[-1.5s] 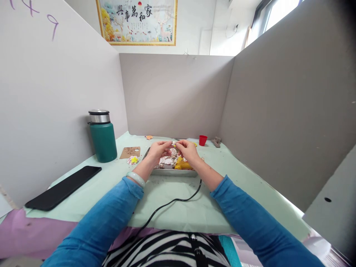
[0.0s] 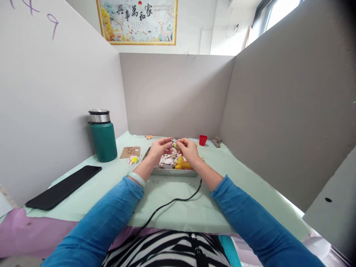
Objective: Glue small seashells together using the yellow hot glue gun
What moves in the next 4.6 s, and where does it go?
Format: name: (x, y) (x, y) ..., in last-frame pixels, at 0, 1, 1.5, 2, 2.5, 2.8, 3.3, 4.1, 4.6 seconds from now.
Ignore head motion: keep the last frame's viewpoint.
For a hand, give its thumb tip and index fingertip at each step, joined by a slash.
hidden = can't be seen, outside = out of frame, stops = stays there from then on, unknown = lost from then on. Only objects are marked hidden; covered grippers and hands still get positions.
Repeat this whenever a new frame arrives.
left hand: (174, 144)/(173, 140) (173, 141)/(171, 142) (173, 143)/(172, 144) (174, 143)/(171, 147) (173, 144)/(171, 148) (173, 143)/(172, 149) (174, 145)/(172, 150) (176, 147)/(175, 149) (176, 145)/(175, 149)

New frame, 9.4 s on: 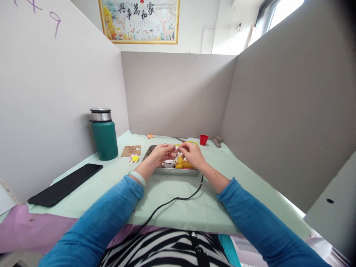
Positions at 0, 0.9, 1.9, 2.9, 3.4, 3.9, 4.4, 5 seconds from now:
small white seashell cluster: (177, 148) (176, 148) (178, 145) (170, 145) (171, 146) (168, 143) stops
yellow hot glue gun: (183, 163) (183, 163) (183, 163) (182, 158) (186, 138) (183, 140) stops
left hand: (175, 146)/(175, 148) (175, 151)/(174, 150) (178, 148)/(176, 149) (169, 146)/(168, 148) (171, 145)/(169, 148) (169, 144)/(166, 143) stops
right hand: (181, 149)/(180, 150) (183, 147)/(182, 148) (182, 147)/(181, 148) (184, 160)/(188, 160) (184, 144)/(186, 147) (181, 148)/(182, 149) stops

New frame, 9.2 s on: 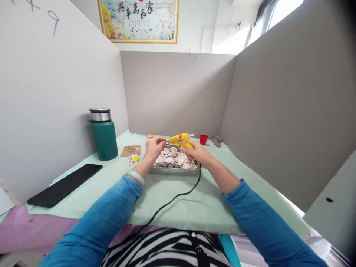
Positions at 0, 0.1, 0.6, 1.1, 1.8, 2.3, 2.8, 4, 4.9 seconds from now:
yellow hot glue gun: (182, 139) (182, 139) (182, 139) (184, 143) (181, 163) stops
tiny single seashell: hidden hidden hidden hidden hidden (167, 154) (166, 148) (172, 141) (173, 142)
left hand: (165, 141)/(165, 141) (165, 142)/(166, 141) (165, 142)/(166, 142) (161, 141)/(162, 141) (161, 140)/(162, 140) (161, 140)/(162, 139) (164, 141)/(165, 141) (168, 142)/(169, 142) (170, 143)/(172, 144)
right hand: (181, 148)/(182, 150) (181, 148)/(182, 150) (181, 147)/(182, 149) (180, 150)/(184, 151) (171, 160)/(168, 161) (170, 156)/(169, 157) (168, 150)/(165, 150) (174, 141)/(172, 140) (174, 143)/(173, 143)

